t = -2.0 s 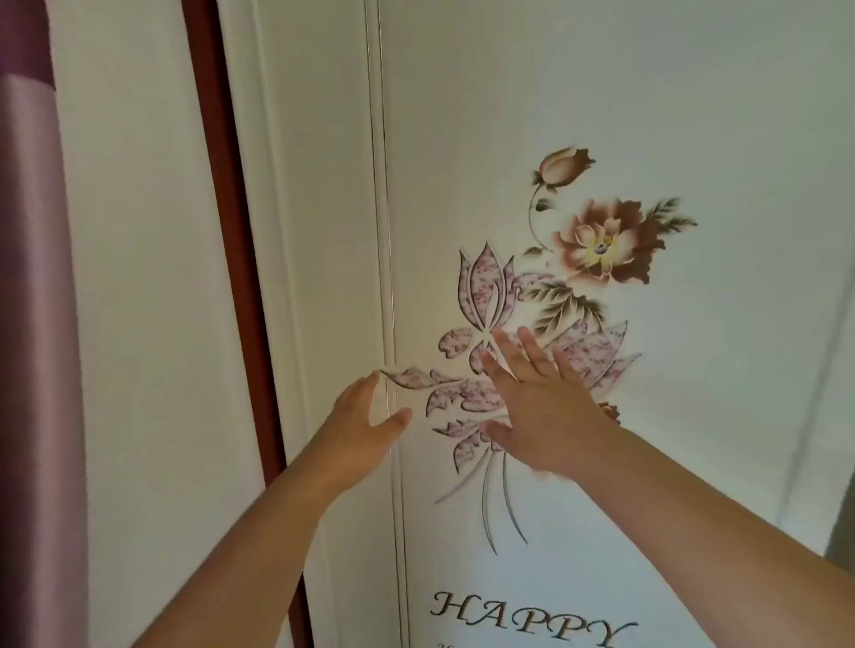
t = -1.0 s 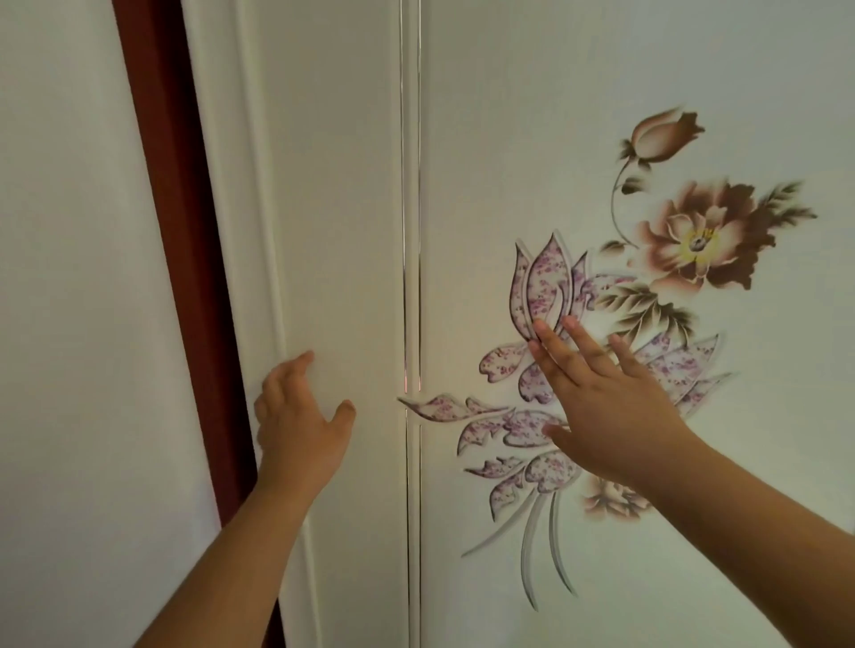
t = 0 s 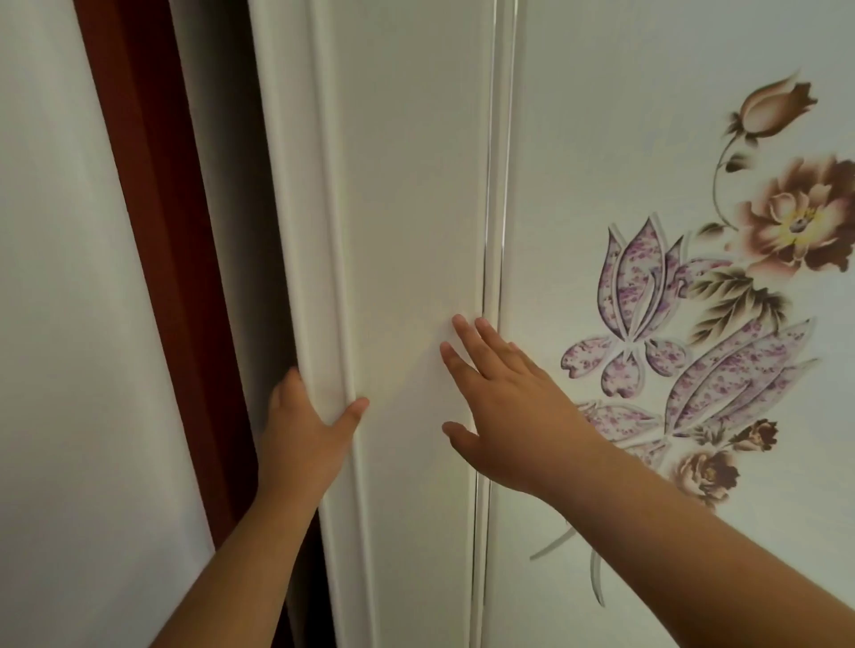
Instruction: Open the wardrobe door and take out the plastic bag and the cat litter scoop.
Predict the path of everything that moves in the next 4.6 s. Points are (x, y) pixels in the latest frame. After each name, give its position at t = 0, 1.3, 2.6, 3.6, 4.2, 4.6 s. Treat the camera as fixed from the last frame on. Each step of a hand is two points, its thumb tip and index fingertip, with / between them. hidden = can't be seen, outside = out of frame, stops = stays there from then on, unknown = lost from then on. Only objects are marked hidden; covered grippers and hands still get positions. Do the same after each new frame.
white floral sliding wardrobe door: (655, 354) (562, 418) (537, 430) (293, 561) stops
left hand: (369, 396)/(310, 370) (325, 430)/(316, 400) (324, 433)/(319, 399) (198, 483)/(212, 455) (150, 523)/(161, 503) (182, 557)/(192, 533)
right hand: (442, 416)/(445, 330) (318, 442)/(342, 368) (307, 443)/(344, 376) (217, 487)/(246, 441) (211, 529)/(233, 494) (228, 553)/(238, 534)

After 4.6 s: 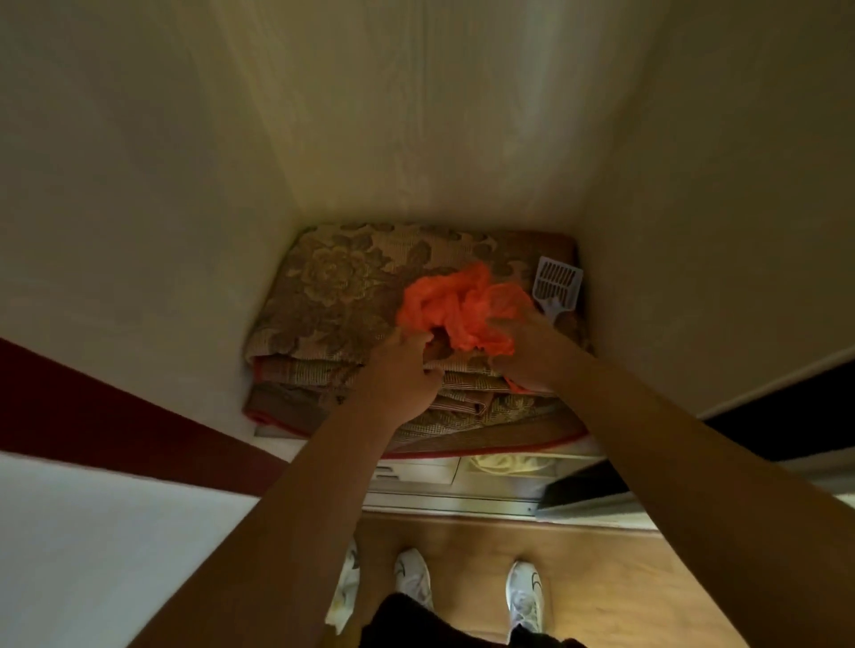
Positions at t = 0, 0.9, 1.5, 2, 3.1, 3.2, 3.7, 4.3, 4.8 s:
orange plastic bag: (462, 310) (444, 308) (472, 310) (490, 326) (480, 409) (470, 408) (418, 368) (424, 378) (423, 374)
gray cat litter scoop: (554, 293) (554, 293) (554, 293) (554, 293) (554, 293) (554, 293) (554, 293) (554, 293) (541, 313)
left hand: (443, 368)/(431, 332) (474, 343)/(431, 262) (446, 278)/(436, 240) (549, 331)/(502, 244) (480, 372)/(484, 287) (461, 361)/(471, 293) (395, 330)/(407, 307) (407, 324)/(409, 298) (409, 315)/(412, 291)
right hand: (492, 360)/(483, 330) (464, 293)/(456, 291) (483, 335)/(498, 230) (513, 303)/(509, 276) (451, 343)/(462, 334) (445, 343)/(446, 338) (476, 309)/(470, 296) (505, 348)/(524, 355) (511, 361)/(527, 353)

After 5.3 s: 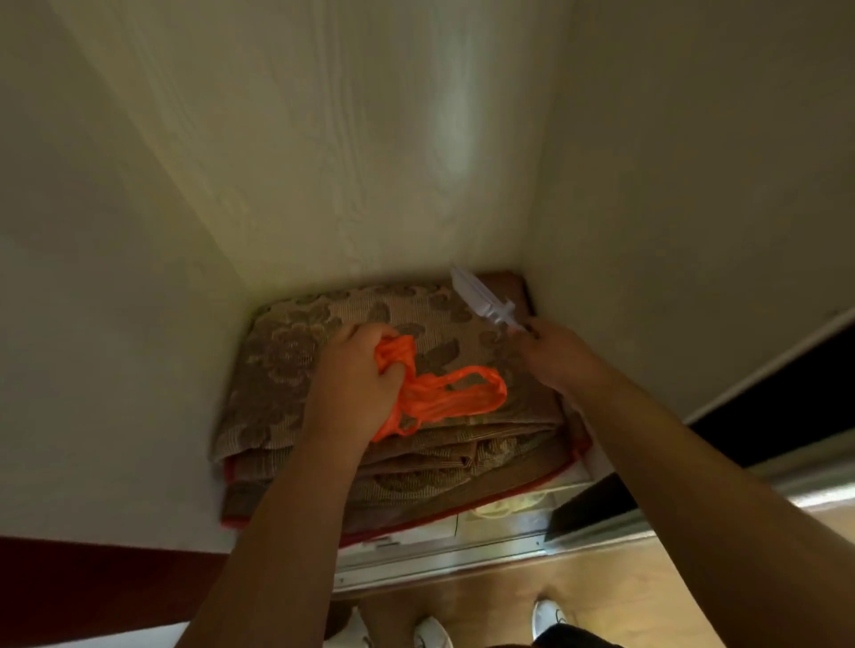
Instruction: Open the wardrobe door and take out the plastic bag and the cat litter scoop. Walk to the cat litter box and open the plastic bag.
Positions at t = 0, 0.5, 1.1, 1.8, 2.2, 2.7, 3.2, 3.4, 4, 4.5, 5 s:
orange plastic bag: (421, 393) (461, 379) (662, 481) outside outside outside outside outside outside outside outside
gray cat litter scoop: (490, 303) (524, 302) outside hidden hidden hidden hidden hidden hidden hidden hidden
left hand: (393, 363)/(394, 334) (433, 341)/(443, 306) (636, 422)/(663, 388) outside outside outside outside outside outside outside unknown
right hand: (508, 324)/(511, 332) (548, 322)/(555, 354) (833, 473)/(798, 494) outside unknown

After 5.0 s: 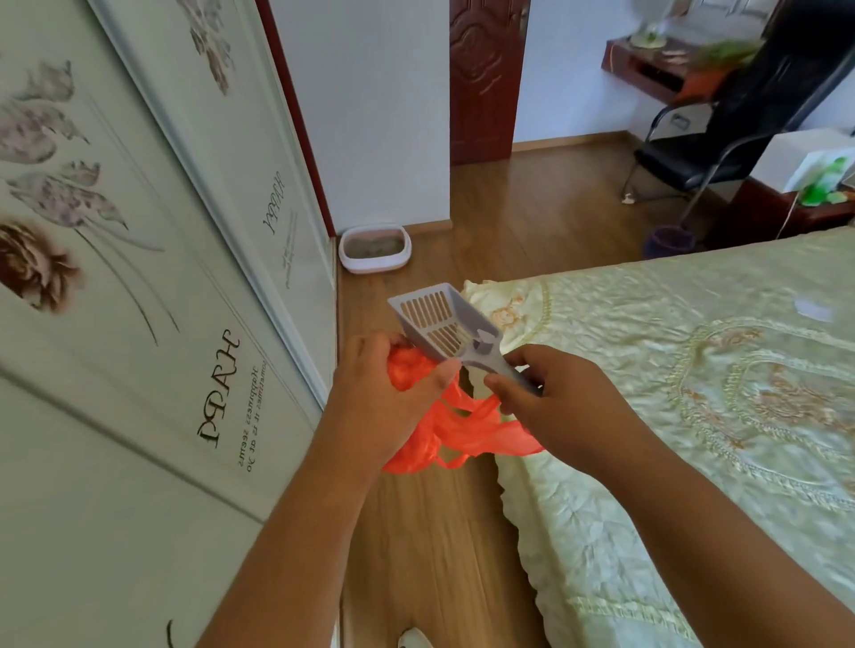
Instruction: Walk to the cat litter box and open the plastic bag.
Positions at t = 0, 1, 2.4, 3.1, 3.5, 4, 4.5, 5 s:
orange plastic bag: (441, 425) (415, 232) (361, 129) (356, 106) (342, 102) (347, 107) (352, 139) (351, 174)
gray cat litter scoop: (457, 334) (457, 172) (392, 100) (379, 81) (366, 82) (366, 93) (370, 126) (372, 161)
left hand: (454, 361)/(414, 333) (402, 197)/(392, 194) (355, 108)/(349, 106) (346, 88)/(342, 89) (337, 86)/(334, 86) (340, 93)/(336, 93) (343, 130)/(339, 129) (345, 165)/(341, 166)
right hand: (490, 372)/(495, 362) (472, 190)/(476, 191) (399, 109)/(404, 111) (389, 87)/(390, 89) (373, 88)/(377, 90) (373, 96)/(377, 98) (376, 128)/(379, 131) (377, 165)/(379, 165)

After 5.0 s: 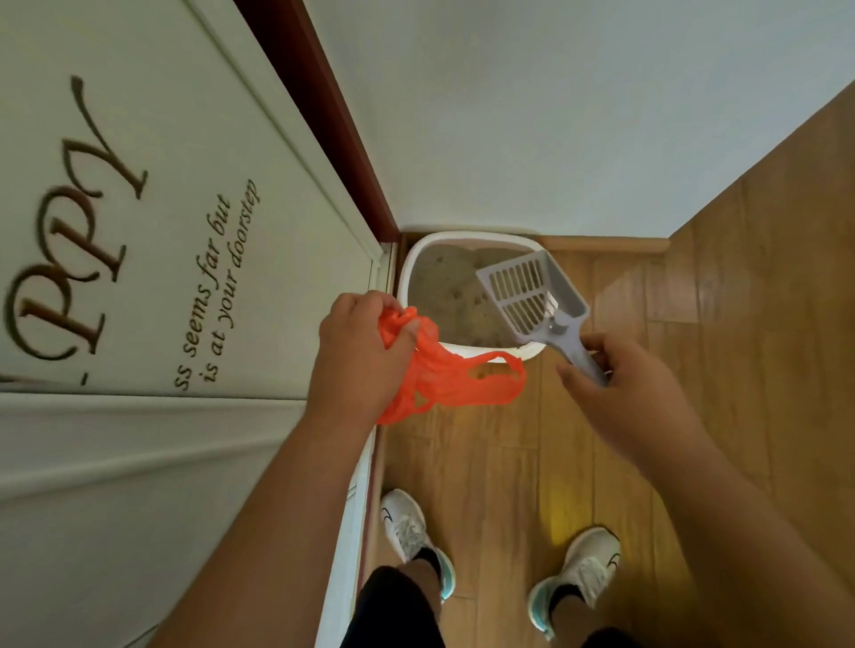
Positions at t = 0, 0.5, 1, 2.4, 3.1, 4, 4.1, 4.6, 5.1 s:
orange plastic bag: (434, 374) (480, 410) (510, 372) (529, 383) (519, 378) (512, 376) (511, 374) (497, 381) (486, 380)
gray cat litter scoop: (541, 307) (555, 354) (560, 324) (569, 313) (570, 318) (568, 312) (567, 312) (519, 336) (522, 339)
left hand: (414, 319)/(399, 306) (472, 377)/(465, 369) (506, 344)/(502, 338) (532, 375)/(532, 342) (514, 344)/(516, 345) (482, 346)/(497, 329) (487, 348)/(503, 333) (484, 353)/(482, 353) (494, 334)/(499, 334)
right hand: (560, 364)/(566, 343) (562, 391)/(566, 375) (561, 354)/(566, 342) (542, 363)/(548, 352) (555, 359)/(546, 357) (576, 349)/(582, 349) (573, 348)/(580, 351) (515, 387)/(524, 367) (498, 394)/(510, 368)

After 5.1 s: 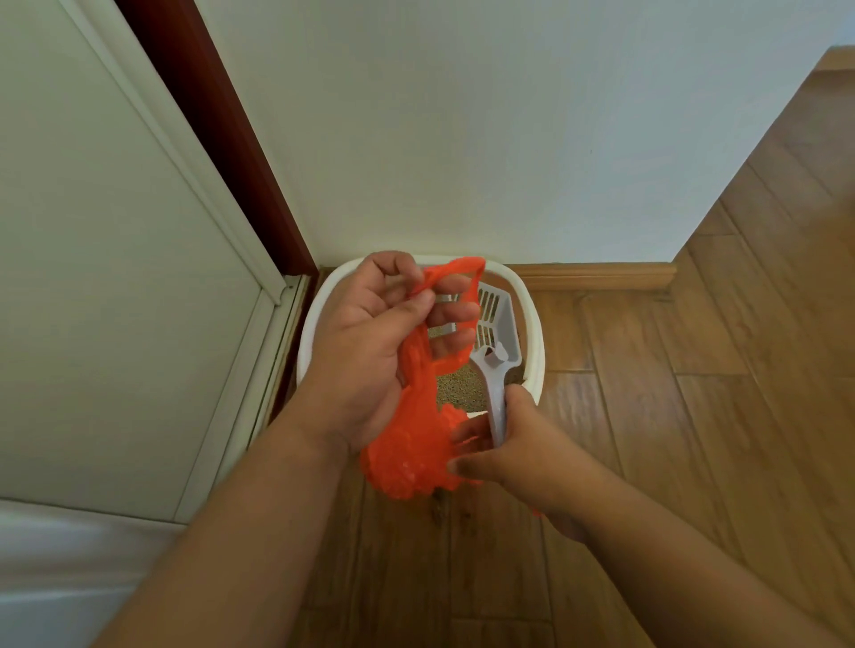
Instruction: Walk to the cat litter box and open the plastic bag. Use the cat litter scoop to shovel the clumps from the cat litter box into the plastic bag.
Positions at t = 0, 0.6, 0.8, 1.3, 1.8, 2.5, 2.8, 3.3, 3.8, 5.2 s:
orange plastic bag: (417, 428) (441, 432) (485, 477) (478, 462) (487, 513) (491, 514) (477, 495) (451, 476) (474, 467) (468, 472)
gray cat litter scoop: (492, 345) (519, 310) (518, 295) (496, 316) (475, 341) (503, 383) (520, 372) (467, 358) (467, 345) (450, 347)
left hand: (425, 297)/(432, 283) (395, 322)/(395, 263) (438, 359)/(477, 333) (437, 427)/(460, 430) (440, 432)/(457, 422) (444, 504)/(399, 490) (380, 468)/(388, 431) (373, 466)/(384, 412) (375, 436)/(383, 408) (379, 421)/(389, 403)
right hand: (452, 471)/(474, 413) (479, 440)/(506, 398) (492, 424)/(513, 386) (498, 404)/(512, 390) (509, 411)/(498, 394) (542, 488)/(534, 419) (547, 477)/(552, 397) (500, 403)/(508, 372) (490, 357)/(500, 356) (471, 346)/(481, 349)

